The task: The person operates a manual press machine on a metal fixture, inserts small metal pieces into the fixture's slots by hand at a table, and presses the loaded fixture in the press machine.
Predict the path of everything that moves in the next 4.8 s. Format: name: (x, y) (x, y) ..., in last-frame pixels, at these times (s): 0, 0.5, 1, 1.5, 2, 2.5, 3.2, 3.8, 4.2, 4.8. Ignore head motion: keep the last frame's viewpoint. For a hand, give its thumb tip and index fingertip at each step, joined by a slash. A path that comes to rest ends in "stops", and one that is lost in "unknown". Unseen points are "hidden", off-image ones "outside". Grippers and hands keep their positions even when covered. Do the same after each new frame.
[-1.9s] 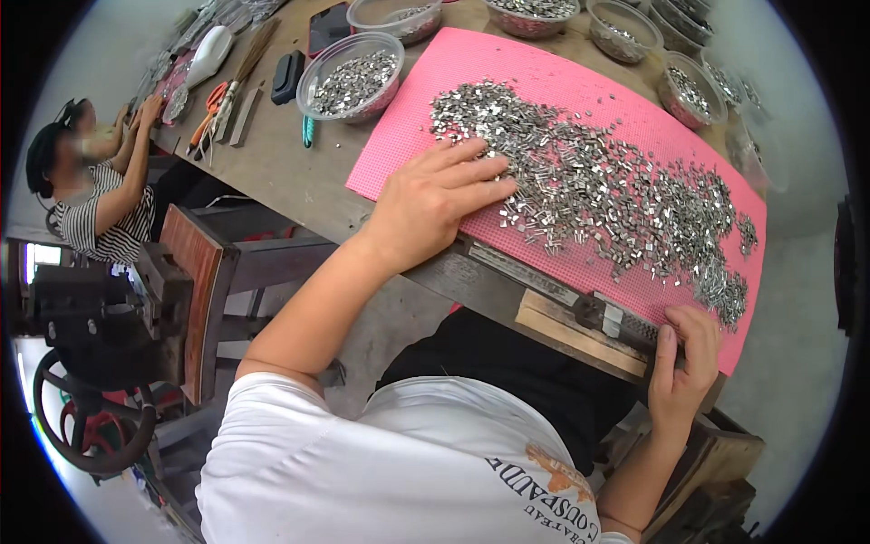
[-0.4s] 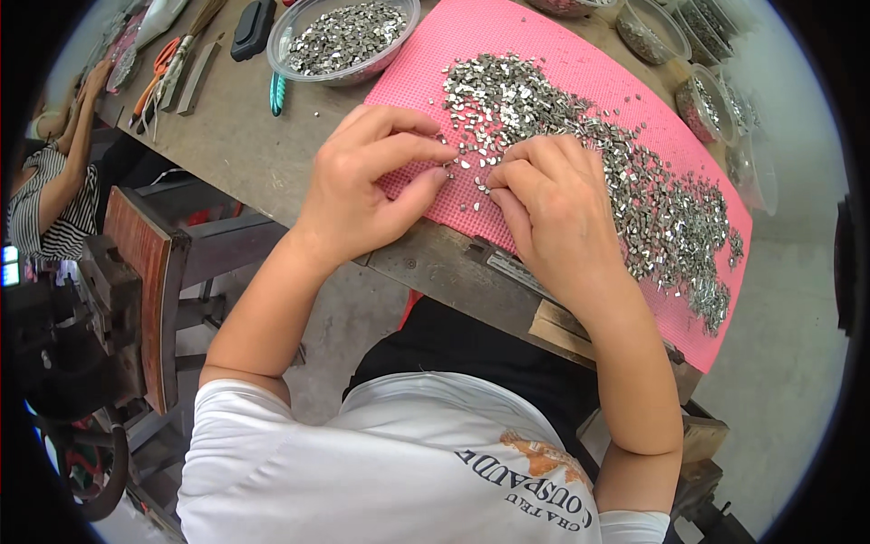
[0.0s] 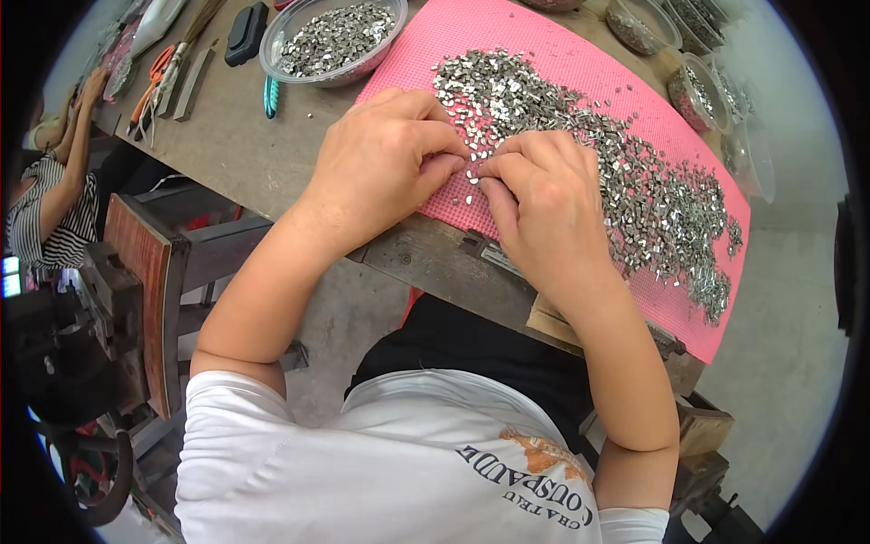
small silver metal piece: (466, 160) (468, 169) (459, 170) (610, 319) hidden hidden hidden hidden hidden hidden
small silver metal piece: (474, 180) (472, 181) (661, 281) (626, 328) hidden hidden hidden hidden hidden hidden
left hand: (453, 165)/(453, 154) (450, 169)/(453, 156) (443, 167)/(448, 157) (592, 310)/(609, 311) (602, 319)/(617, 318) (589, 319)/(624, 304) (420, 170)/(420, 147) (445, 149)/(433, 150) (442, 150)/(433, 146) (414, 190)/(412, 177)
right hand: (489, 184)/(490, 176) (478, 188)/(483, 183) (653, 282)/(661, 274) (623, 329)/(638, 324) (620, 333)/(630, 318) (621, 329)/(637, 325) (612, 301)/(619, 294) (543, 268)/(548, 258) (518, 233)/(520, 221) (493, 191)/(493, 181)

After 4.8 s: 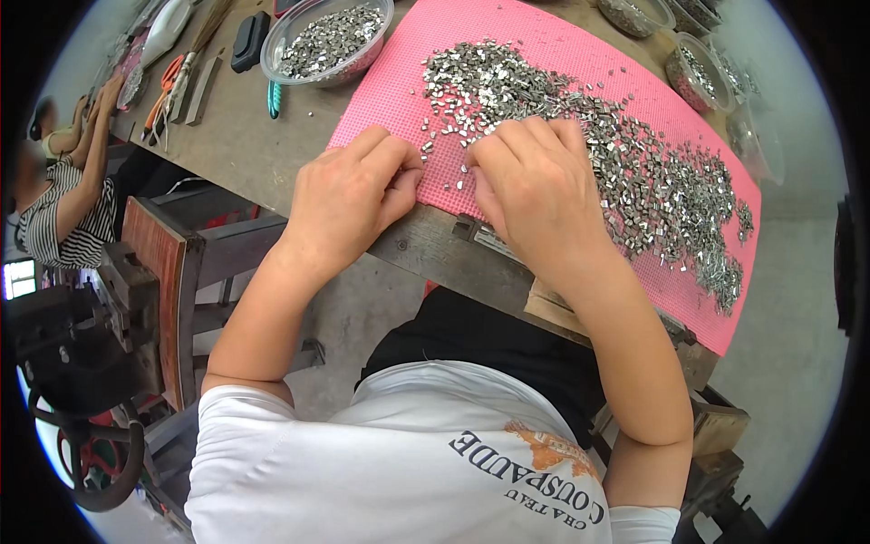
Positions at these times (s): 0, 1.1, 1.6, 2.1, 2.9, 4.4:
small silver metal piece: (421, 165) (500, 233) (625, 318) (628, 314) hidden hidden
small silver metal piece: (465, 169) (673, 263) (640, 325) (634, 316) hidden hidden
left hand: (407, 179)/(404, 166) (488, 224)/(493, 222) (611, 312)/(626, 310) (606, 309)/(629, 310) (608, 312)/(633, 310) (573, 296)/(596, 283)
right hand: (482, 176)/(480, 166) (675, 267)/(673, 258) (637, 327)/(652, 324) (633, 323)/(646, 318) (644, 323)/(658, 316) (637, 323)/(652, 319)

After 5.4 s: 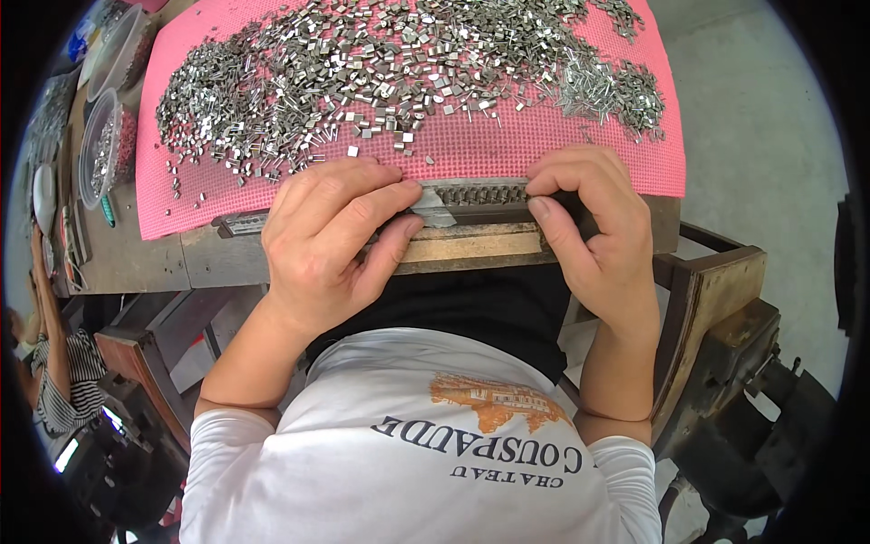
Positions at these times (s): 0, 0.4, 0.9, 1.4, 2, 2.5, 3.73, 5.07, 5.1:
flat rectangular metal piece: hidden hidden hidden hidden hidden hidden (372, 147) (463, 198) (463, 199)
flat rectangular metal piece: hidden hidden hidden hidden hidden (473, 124) (460, 122) (475, 196) (473, 197)
right hand: (537, 205)/(541, 195) (523, 209)/(533, 199) (529, 209)/(536, 200) (538, 216)/(543, 197) (435, 157)/(399, 135) (512, 150)/(483, 130) (488, 128)/(479, 119) (485, 206)/(481, 179) (483, 206)/(480, 180)

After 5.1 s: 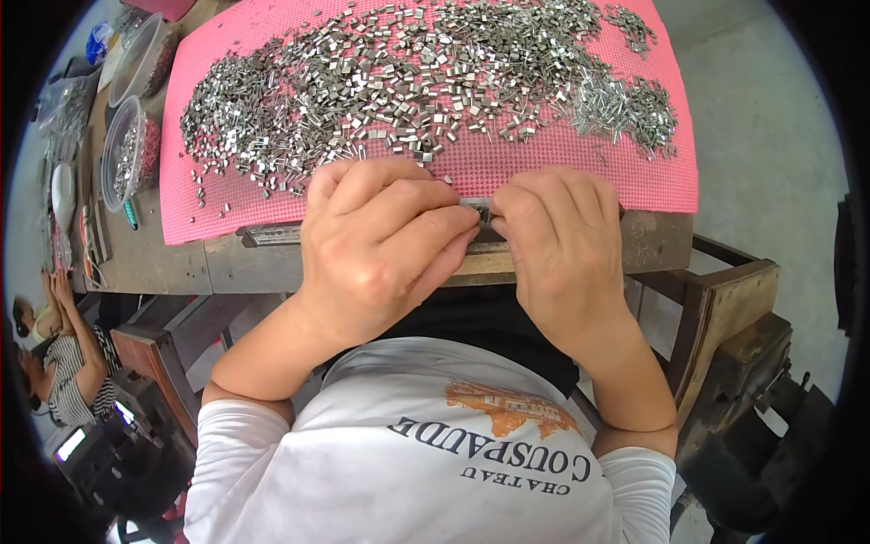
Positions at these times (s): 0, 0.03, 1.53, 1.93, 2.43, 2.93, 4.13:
left hand: (444, 234)/(461, 214) (446, 234)/(463, 214) (373, 157)/(372, 140) (375, 157)/(385, 133) (377, 159)/(383, 138) (371, 148)/(383, 131) (381, 158)/(383, 140)
right hand: (502, 226)/(498, 200) (500, 226)/(497, 201) (486, 146)/(476, 132) (481, 134)/(476, 127) (483, 138)/(494, 143) (475, 142)/(491, 144) (490, 146)/(475, 131)

